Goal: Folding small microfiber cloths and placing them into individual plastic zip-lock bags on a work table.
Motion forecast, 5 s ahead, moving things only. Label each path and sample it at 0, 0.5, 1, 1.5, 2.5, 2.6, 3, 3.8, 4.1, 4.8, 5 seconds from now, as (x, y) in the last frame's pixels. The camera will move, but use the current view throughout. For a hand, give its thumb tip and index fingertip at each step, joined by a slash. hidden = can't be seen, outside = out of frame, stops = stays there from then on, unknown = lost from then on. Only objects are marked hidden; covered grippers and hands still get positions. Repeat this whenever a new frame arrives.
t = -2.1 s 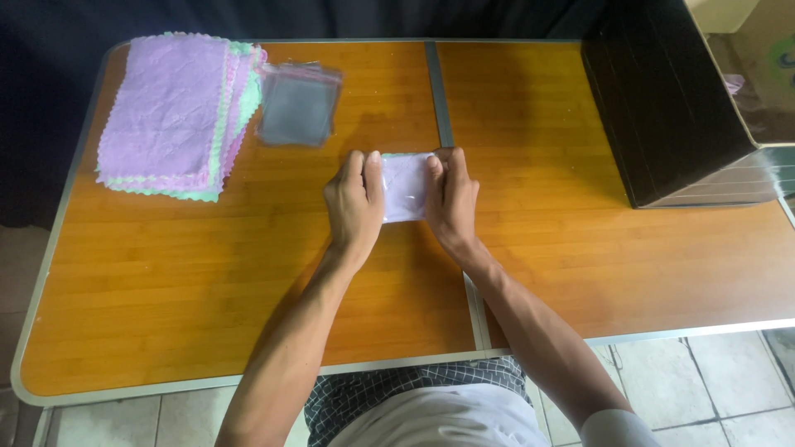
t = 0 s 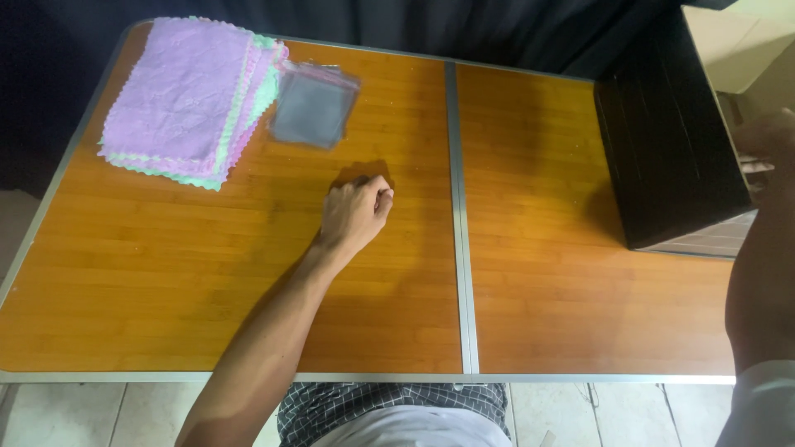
pink and lilac two-sided microfiber cloth: (178, 89) (178, 89) (178, 89) (178, 93) (196, 98) (204, 109) (254, 153) (398, 258) (390, 234) stops
left hand: (388, 195)/(382, 200) (388, 196)/(384, 200) (388, 197)/(385, 199) (218, 147)/(215, 134) (168, 113)/(170, 112) (164, 102)/(168, 101) (268, 91)/(274, 97) (320, 193)/(316, 176) (324, 189)/(327, 168) (378, 243)/(375, 200) (382, 240)/(373, 197)

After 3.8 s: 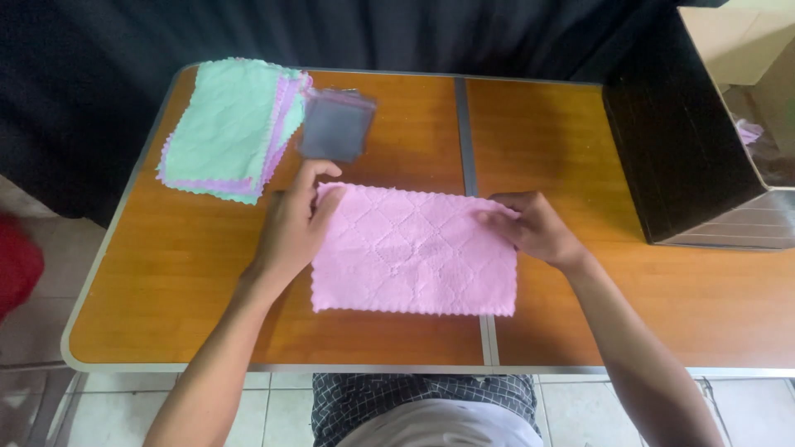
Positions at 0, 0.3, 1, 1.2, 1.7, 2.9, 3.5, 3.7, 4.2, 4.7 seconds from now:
pink and lilac two-sided microfiber cloth: (414, 251) (407, 233) stops
left hand: (340, 192)/(337, 178) (345, 195)/(347, 175) (397, 242)/(392, 203) (400, 239)/(390, 200) (387, 228)/(370, 195) (385, 227)/(371, 193) (372, 229)/(361, 192) (372, 231)/(362, 191) (373, 223)/(362, 190) (397, 211)/(377, 183)
right hand: (486, 218)/(497, 230) (466, 207)/(472, 200) (388, 236)/(396, 203) (403, 233)/(405, 200) (441, 232)/(449, 194) (439, 230)/(448, 194) (355, 210)/(361, 180) (353, 213)/(362, 189) (398, 227)/(411, 194) (429, 230)/(442, 194)

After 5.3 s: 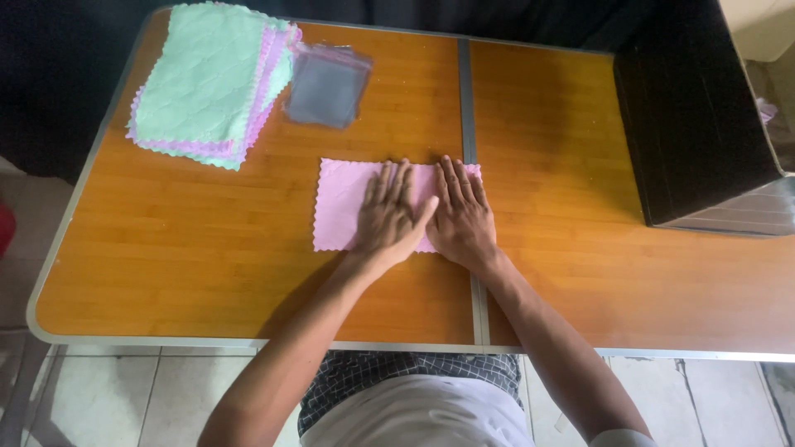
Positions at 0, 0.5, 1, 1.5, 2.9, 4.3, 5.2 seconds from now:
left hand: (436, 200)/(410, 170) (380, 203)/(359, 163) (373, 206)/(359, 164) (387, 199)/(365, 162) (342, 170)/(346, 161) (383, 192)/(371, 163) (382, 200)/(367, 164)
right hand: (430, 212)/(437, 167) (422, 207)/(438, 168) (363, 208)/(377, 172) (419, 213)/(429, 173) (453, 178)/(456, 168) (408, 203)/(396, 176) (441, 201)/(445, 159)

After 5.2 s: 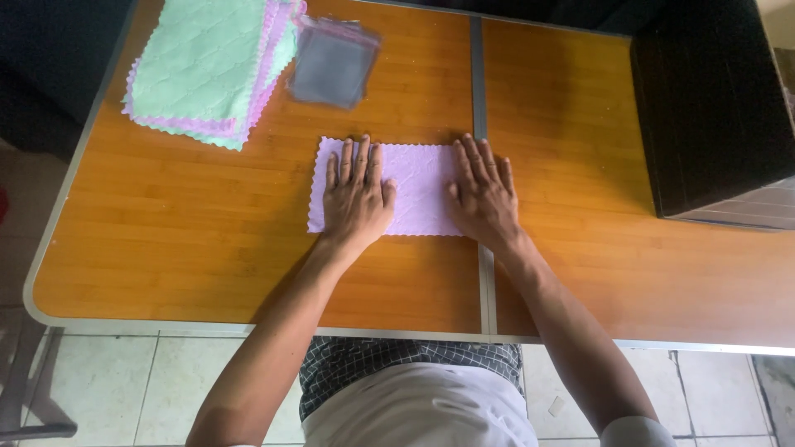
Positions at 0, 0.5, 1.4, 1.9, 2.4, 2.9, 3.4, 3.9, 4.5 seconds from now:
left hand: (390, 183)/(375, 146) (454, 184)/(441, 151) (381, 176)/(362, 141) (378, 179)/(361, 143) (381, 177)/(361, 141) (451, 180)/(426, 151) (373, 173)/(345, 139) (387, 162)/(372, 119) (482, 155)/(458, 141)
right hand: (450, 185)/(456, 142) (455, 187)/(462, 143) (401, 170)/(410, 128) (375, 179)/(386, 150) (417, 191)/(441, 152) (429, 200)/(436, 152) (416, 193)/(438, 153) (470, 195)/(486, 196) (469, 200)/(474, 196)

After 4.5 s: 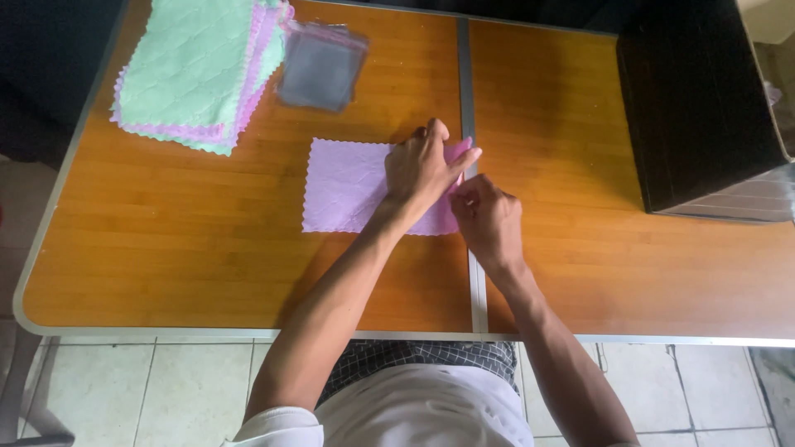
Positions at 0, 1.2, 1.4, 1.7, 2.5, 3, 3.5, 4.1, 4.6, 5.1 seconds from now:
pink and lilac two-sided microfiber cloth: (389, 187) (368, 184) stops
left hand: (469, 154)/(445, 141) (384, 156)/(384, 129) (388, 155)/(387, 130) (385, 159)/(383, 133) (415, 183)/(416, 159) (405, 185)/(408, 148) (442, 271)/(424, 230) (440, 271)/(425, 222) (439, 273)/(424, 220) (389, 127)/(398, 103)
right hand: (457, 199)/(462, 195) (402, 222)/(397, 229) (404, 224)/(396, 229) (401, 229)/(396, 229) (423, 234)/(400, 232) (429, 235)/(402, 234) (412, 220)/(385, 200) (402, 179)/(382, 155) (407, 142)/(390, 113) (414, 197)/(388, 168)

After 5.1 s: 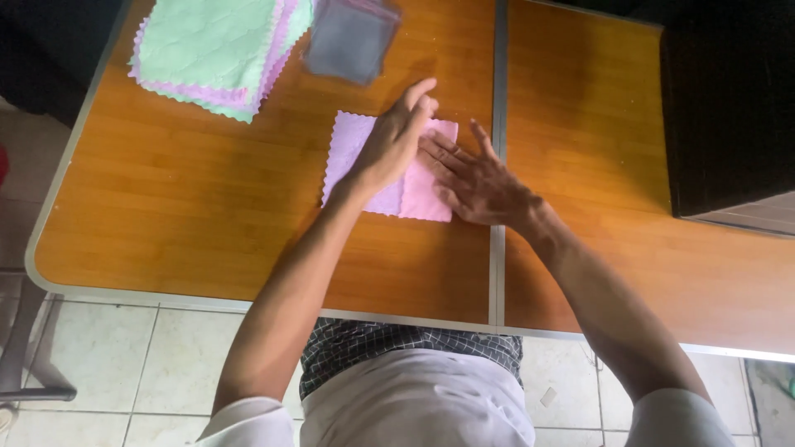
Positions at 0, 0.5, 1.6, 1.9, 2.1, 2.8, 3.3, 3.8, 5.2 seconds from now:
pink and lilac two-sided microfiber cloth: (391, 166) (394, 168) (392, 166) (391, 166) (391, 165) (393, 165) (399, 163) (419, 158) (427, 162)
left hand: (425, 107)/(435, 83) (441, 122)/(459, 120) (454, 262)/(449, 221) (458, 266)/(455, 219) (460, 267)/(454, 218) (347, 196)/(324, 189) (362, 183)/(365, 164) (411, 192)/(413, 193) (448, 208)/(441, 214)
right hand: (441, 184)/(416, 151) (436, 218)/(407, 187) (442, 209)/(414, 174) (439, 174)/(410, 147) (434, 155)/(412, 128) (357, 137)/(362, 135) (332, 123)/(351, 130) (415, 109)/(428, 133) (461, 132)/(457, 127)

